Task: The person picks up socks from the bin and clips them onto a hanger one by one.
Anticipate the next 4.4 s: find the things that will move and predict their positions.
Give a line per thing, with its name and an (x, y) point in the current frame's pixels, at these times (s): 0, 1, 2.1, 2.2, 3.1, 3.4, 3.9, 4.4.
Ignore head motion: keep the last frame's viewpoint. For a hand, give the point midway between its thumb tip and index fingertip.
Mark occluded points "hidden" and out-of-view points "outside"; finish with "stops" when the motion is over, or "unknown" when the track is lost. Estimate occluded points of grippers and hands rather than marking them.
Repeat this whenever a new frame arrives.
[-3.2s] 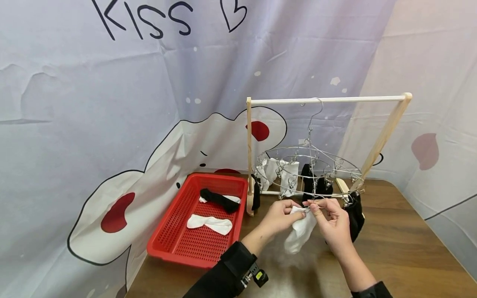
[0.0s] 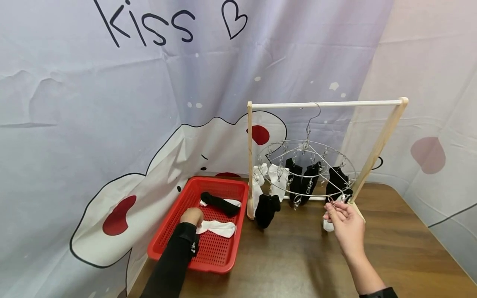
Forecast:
white sock: (217, 228) (249, 200) (308, 235) (307, 236) (306, 229) (314, 224) (327, 233) (344, 199)
left hand: (198, 223) (242, 182) (317, 217) (316, 216) (316, 211) (299, 198) (276, 191) (286, 198)
right hand: (332, 205) (332, 209) (327, 209) (326, 208) (321, 208) (322, 206) (332, 208) (309, 212)

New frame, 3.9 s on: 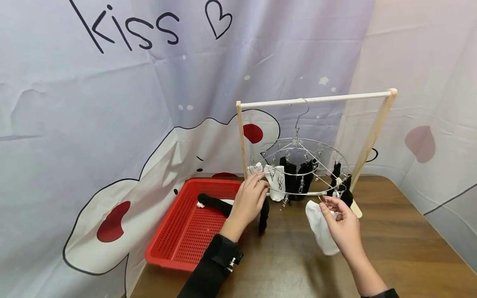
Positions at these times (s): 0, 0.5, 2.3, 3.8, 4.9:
white sock: (320, 228) (324, 191) stops
black sock: (215, 204) (215, 204) (220, 206) (207, 181) (283, 227)
left hand: (270, 189) (280, 194) (203, 201) (205, 184) (301, 219)
right hand: (326, 202) (304, 208) (318, 209) (318, 209) (314, 205)

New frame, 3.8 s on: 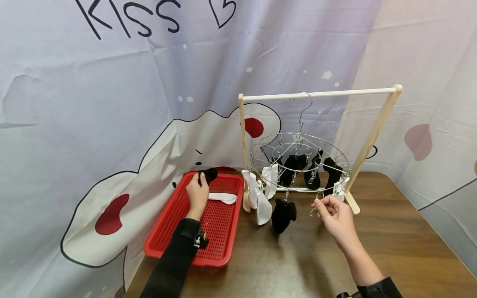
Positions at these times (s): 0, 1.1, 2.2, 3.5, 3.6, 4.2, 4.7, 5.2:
black sock: (209, 175) (293, 225) (298, 226) (340, 203) stops
left hand: (205, 179) (302, 215) (305, 210) (287, 190) (290, 191) (293, 192) (267, 180) (203, 190)
right hand: (319, 205) (316, 202) (314, 203) (315, 215) (295, 216) (300, 182) (302, 183) (303, 178)

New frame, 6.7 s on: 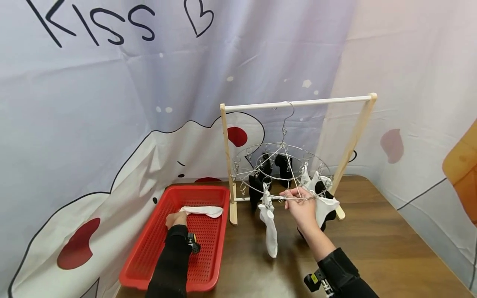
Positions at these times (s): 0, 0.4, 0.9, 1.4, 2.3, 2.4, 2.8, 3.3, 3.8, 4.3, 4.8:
white sock: (202, 211) (196, 205) (226, 217) (275, 269) (278, 221) (279, 221) (282, 224) (275, 216) (274, 205) (288, 198) (288, 198)
left hand: (181, 219) (179, 196) (218, 196) (289, 243) (274, 200) (276, 200) (280, 199) (273, 196) (266, 187) (259, 181) unknown
right hand: (288, 195) (288, 194) (289, 193) (289, 193) (288, 194) (288, 194) (287, 194) (285, 192) (282, 212) (328, 194) unknown

